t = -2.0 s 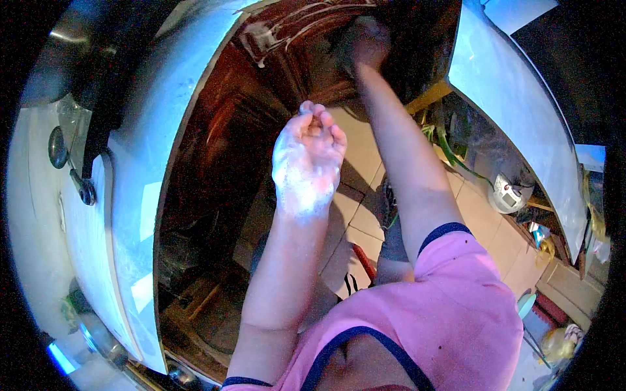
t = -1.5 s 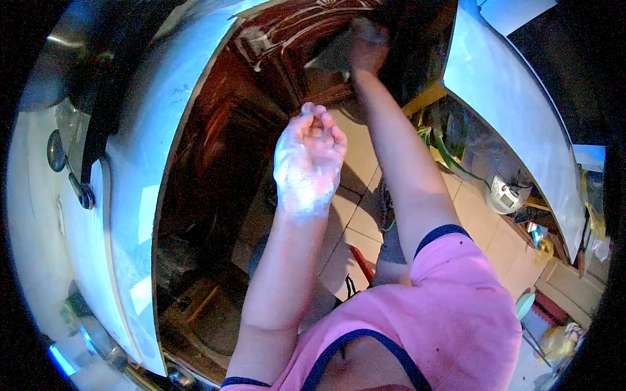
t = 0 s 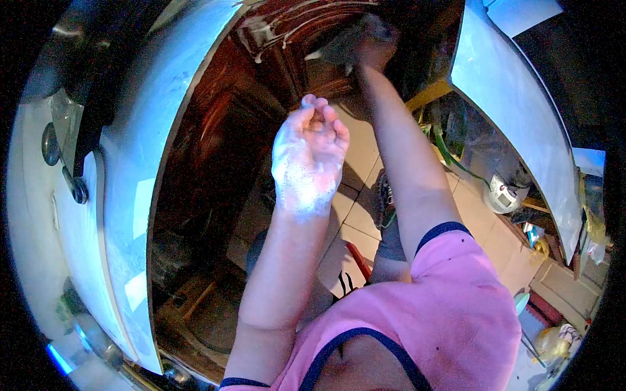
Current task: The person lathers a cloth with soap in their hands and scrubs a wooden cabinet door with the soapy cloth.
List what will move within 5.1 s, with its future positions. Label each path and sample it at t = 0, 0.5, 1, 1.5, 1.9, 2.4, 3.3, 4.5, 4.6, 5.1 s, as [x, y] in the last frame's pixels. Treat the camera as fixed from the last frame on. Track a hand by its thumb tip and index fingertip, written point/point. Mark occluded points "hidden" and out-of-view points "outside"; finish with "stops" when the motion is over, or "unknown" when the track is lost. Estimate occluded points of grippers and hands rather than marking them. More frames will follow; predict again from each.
soapy pale gray cloth: [350, 42] [295, 58] [355, 38] [315, 40] [339, 28] [349, 26] [366, 42] [315, 40] [353, 32] [309, 33]
left hand: [309, 106]/[310, 101] [309, 111]/[309, 102] [308, 109]/[308, 104] [320, 107]/[319, 100] [314, 107]/[314, 100] [307, 107]/[308, 100] [311, 107]/[311, 101] [304, 111]/[303, 102] [302, 110]/[300, 102] [298, 109]/[296, 102]
right hand: [356, 23]/[370, 22] [290, 58]/[299, 45] [357, 25]/[362, 23] [310, 39]/[323, 32] [330, 30]/[339, 20] [343, 24]/[353, 21] [371, 24]/[376, 23] [324, 22]/[340, 13] [368, 14]/[370, 11] [314, 25]/[324, 16]

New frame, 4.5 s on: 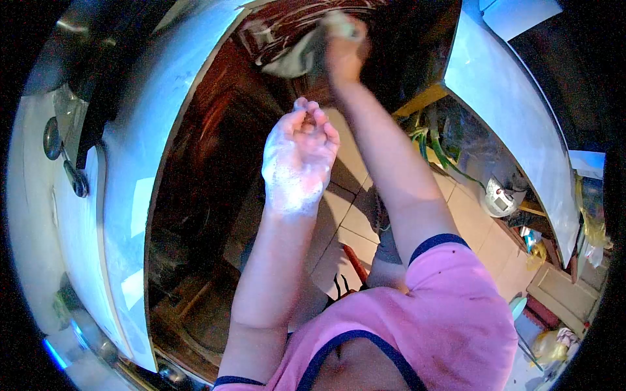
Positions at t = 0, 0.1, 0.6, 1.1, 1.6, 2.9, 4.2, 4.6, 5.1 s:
soapy pale gray cloth: [315, 44] [352, 36] [309, 37] [279, 37] [336, 18] [283, 35] [265, 55] [274, 47] [275, 78]
left hand: [302, 112]/[302, 103] [300, 111]/[299, 103] [296, 110]/[295, 103] [291, 111]/[292, 104] [292, 109]/[291, 103] [292, 110]/[292, 104] [292, 110]/[292, 104] [277, 112]/[276, 106] [258, 156]/[255, 146]
right hand: [324, 26]/[339, 17] [367, 19]/[369, 16] [313, 29]/[324, 20] [280, 39]/[290, 23] [326, 17]/[338, 10] [288, 38]/[296, 22] [276, 54]/[280, 41] [277, 59]/[279, 41] [273, 80]/[278, 69]

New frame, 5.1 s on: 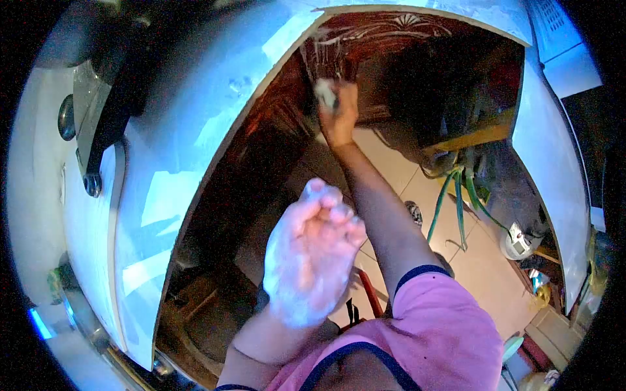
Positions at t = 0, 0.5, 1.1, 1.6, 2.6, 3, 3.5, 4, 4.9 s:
soapy pale gray cloth: [326, 95] [325, 94] [336, 108] [340, 101] [338, 102] [331, 110] [332, 110] [329, 112] [335, 112]
left hand: [320, 196]/[317, 183] [316, 241]/[313, 228] [329, 240]/[327, 229] [335, 239]/[340, 223] [344, 237]/[346, 229] [345, 237]/[350, 233] stops
right hand: [323, 96]/[330, 85] [326, 98]/[333, 86] [337, 106]/[339, 94] [338, 102]/[343, 90] [336, 101]/[340, 91] [328, 113]/[332, 101] [331, 112]/[335, 101] [329, 116]/[333, 104] [333, 113]/[338, 101]

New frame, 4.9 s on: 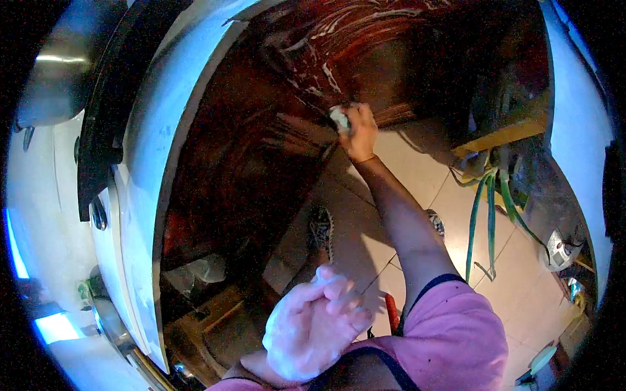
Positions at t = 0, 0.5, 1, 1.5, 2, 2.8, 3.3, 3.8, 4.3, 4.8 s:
soapy pale gray cloth: [339, 119] [343, 114] [343, 112] [345, 115] [344, 119] [335, 88] [339, 92] [333, 83] [333, 82] [345, 101]
left hand: [322, 280]/[325, 277] [331, 282]/[331, 273] [326, 277]/[329, 273] [335, 283]/[330, 270] [332, 277]/[338, 275] [339, 277]/[343, 275] [352, 276]/[358, 274] [350, 274]/[356, 270] stops
right hand: [338, 120]/[340, 107] [342, 112]/[343, 99] [342, 112]/[344, 99] [342, 120]/[342, 103] [344, 120]/[342, 107] [336, 93]/[343, 76] [338, 98]/[344, 83] [335, 92]/[340, 74] [337, 92]/[341, 74] [345, 109]/[349, 90]

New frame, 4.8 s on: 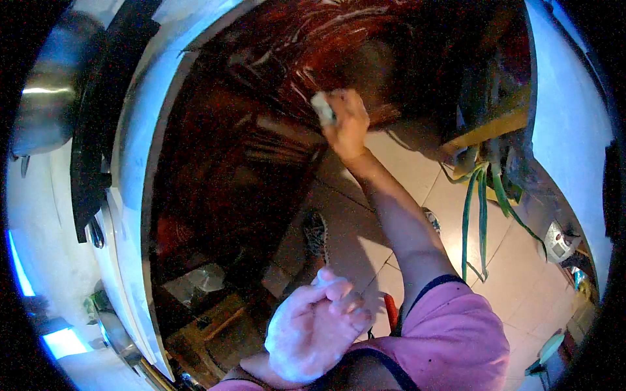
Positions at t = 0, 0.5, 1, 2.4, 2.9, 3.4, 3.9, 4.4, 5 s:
soapy pale gray cloth: [323, 108] [339, 125] [336, 122] [328, 112] [356, 125] [386, 79] [344, 62] [316, 79] [320, 75]
left hand: [323, 284]/[325, 280] [327, 285]/[325, 270] [322, 284]/[322, 273] [319, 284]/[319, 276] [320, 290]/[324, 282] [332, 286]/[335, 280] [329, 282]/[333, 275] [330, 285]/[334, 275] [334, 288]/[339, 279]
right hand: [324, 114]/[326, 96] [341, 131]/[346, 119] [336, 125]/[340, 115] [330, 113]/[332, 100] [359, 80]/[332, 79] [389, 57]/[394, 46] [356, 66]/[363, 48] [330, 81]/[330, 61] [335, 79]/[335, 60]

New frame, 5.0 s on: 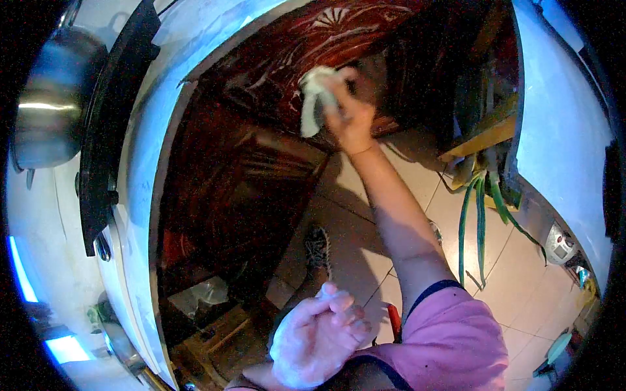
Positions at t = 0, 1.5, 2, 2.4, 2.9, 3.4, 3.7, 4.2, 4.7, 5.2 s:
soapy pale gray cloth: [316, 94] [313, 99] [307, 103] [361, 79] [383, 75] [385, 82] [316, 112] [346, 120] [345, 127] [347, 134]
left hand: [330, 301]/[335, 293] [333, 298]/[340, 291] [338, 296]/[343, 287] [332, 297]/[337, 288] [338, 298]/[344, 291] [345, 295]/[352, 287] [351, 296]/[358, 289] [337, 297]/[345, 293] [330, 300]/[335, 290] [331, 297]/[336, 287]
right hand: [331, 97]/[329, 79] [322, 98]/[321, 82] [316, 110]/[315, 90] [358, 84]/[365, 70] [377, 76]/[389, 65] [399, 77]/[404, 67] [326, 113]/[326, 100] [347, 119]/[351, 105] [349, 129]/[351, 117] [349, 139]/[351, 126]

